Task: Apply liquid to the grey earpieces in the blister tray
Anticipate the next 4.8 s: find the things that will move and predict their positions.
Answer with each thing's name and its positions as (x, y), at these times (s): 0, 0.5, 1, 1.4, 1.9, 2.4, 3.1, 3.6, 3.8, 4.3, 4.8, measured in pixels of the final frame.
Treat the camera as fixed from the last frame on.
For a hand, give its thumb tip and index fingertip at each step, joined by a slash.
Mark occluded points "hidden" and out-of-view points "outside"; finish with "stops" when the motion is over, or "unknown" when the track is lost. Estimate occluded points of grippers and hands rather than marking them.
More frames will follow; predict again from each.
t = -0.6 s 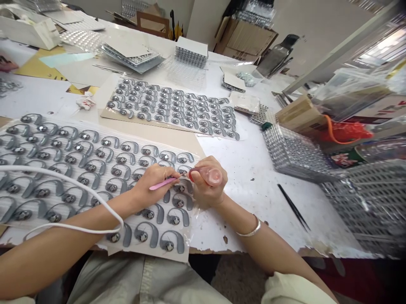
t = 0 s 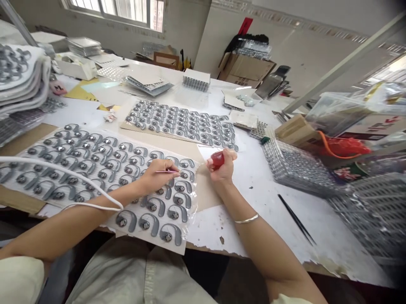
pink tweezers: (167, 172) (155, 111) (120, 72) (173, 171) (174, 184) (175, 186) (174, 191) stops
red squeeze bottle: (219, 158) (219, 160) (214, 158) (215, 148) (213, 150) (208, 154) (204, 156) stops
left hand: (181, 174)/(180, 175) (175, 111)/(174, 113) (151, 54)/(153, 59) (181, 166)/(185, 167) (185, 168)/(184, 172) (185, 169)/(182, 173) stops
right hand: (227, 146)/(225, 156) (225, 146)/(215, 154) (229, 146)/(219, 153) (213, 139)/(216, 144) (210, 144)/(209, 150) (199, 151)/(201, 151) (192, 155)/(196, 158) stops

